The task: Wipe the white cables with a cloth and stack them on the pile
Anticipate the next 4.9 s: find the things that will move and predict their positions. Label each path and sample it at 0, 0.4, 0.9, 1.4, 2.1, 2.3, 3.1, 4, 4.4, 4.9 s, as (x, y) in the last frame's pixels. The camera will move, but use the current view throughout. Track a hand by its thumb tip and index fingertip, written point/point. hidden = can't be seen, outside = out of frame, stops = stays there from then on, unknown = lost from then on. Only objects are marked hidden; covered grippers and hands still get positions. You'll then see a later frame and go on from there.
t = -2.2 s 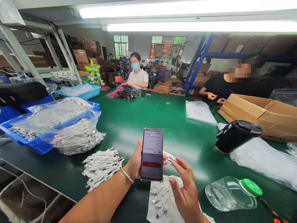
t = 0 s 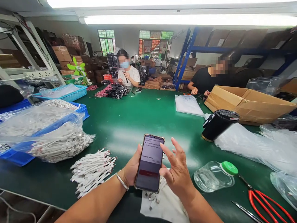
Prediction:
right hand: (160, 174)/(160, 146) (162, 172)/(162, 146) (175, 167)/(172, 145) (175, 167)/(171, 146) (172, 170)/(166, 149) (172, 170)/(166, 149) (172, 175)/(161, 157) (180, 171)/(167, 154) stops

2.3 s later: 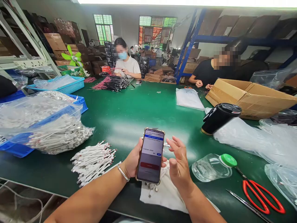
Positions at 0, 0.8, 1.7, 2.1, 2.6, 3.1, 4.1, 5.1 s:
left hand: (141, 138)/(164, 150) (140, 138)/(163, 147) (140, 138)/(162, 146) stops
right hand: (171, 162)/(166, 141) (172, 167)/(161, 149) (180, 162)/(166, 146) (179, 162)/(166, 145) stops

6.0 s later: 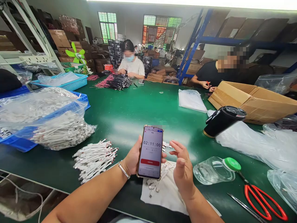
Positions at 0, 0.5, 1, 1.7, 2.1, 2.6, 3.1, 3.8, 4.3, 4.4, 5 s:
smartphone: (150, 152) (150, 153) (150, 152) (147, 147) stops
left hand: (141, 136)/(163, 145) (141, 136)/(163, 145) (141, 136)/(163, 145) (137, 133)/(158, 140) stops
right hand: (182, 160)/(170, 144) (182, 159)/(171, 143) (182, 158)/(171, 143) (172, 161)/(169, 141) (174, 155)/(166, 156) (171, 155)/(163, 163) (170, 155)/(162, 164) (168, 155)/(162, 165) (154, 168)/(150, 169) (151, 176)/(146, 168) (149, 176)/(144, 163)

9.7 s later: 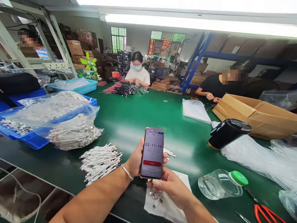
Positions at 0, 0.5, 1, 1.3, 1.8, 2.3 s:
smartphone: (152, 154) (151, 154) (154, 158) (195, 184) outside (257, 163)
left hand: (143, 139)/(165, 149) (141, 137)/(164, 148) (143, 139)/(167, 150) (152, 147)/(177, 162) (153, 145)/(176, 159) (153, 144)/(174, 158)
right hand: (154, 181)/(149, 170) (152, 181)/(148, 168) (156, 188)/(150, 172) outside/(176, 196) outside (249, 166)/(242, 165)

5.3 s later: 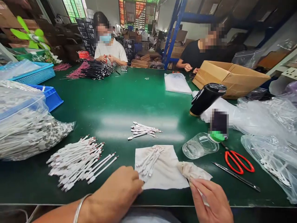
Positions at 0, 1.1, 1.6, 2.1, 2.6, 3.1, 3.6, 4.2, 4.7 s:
short white cable: hidden (145, 139) (164, 170) (166, 170) (165, 172) (164, 175) (174, 180) (170, 177) (167, 177)
crumpled white wiping cloth: (194, 172) (194, 172) (194, 172) (194, 172) (194, 172) (192, 172) (194, 171) (204, 180) hidden
left hand: (146, 190)/(142, 202) (135, 143)/(136, 147) (153, 169)/(153, 173) (154, 171)/(156, 167) (158, 164)/(151, 176) (157, 165)/(150, 176) (160, 184)/(162, 187) (158, 179)/(156, 183) (158, 179)/(154, 185)

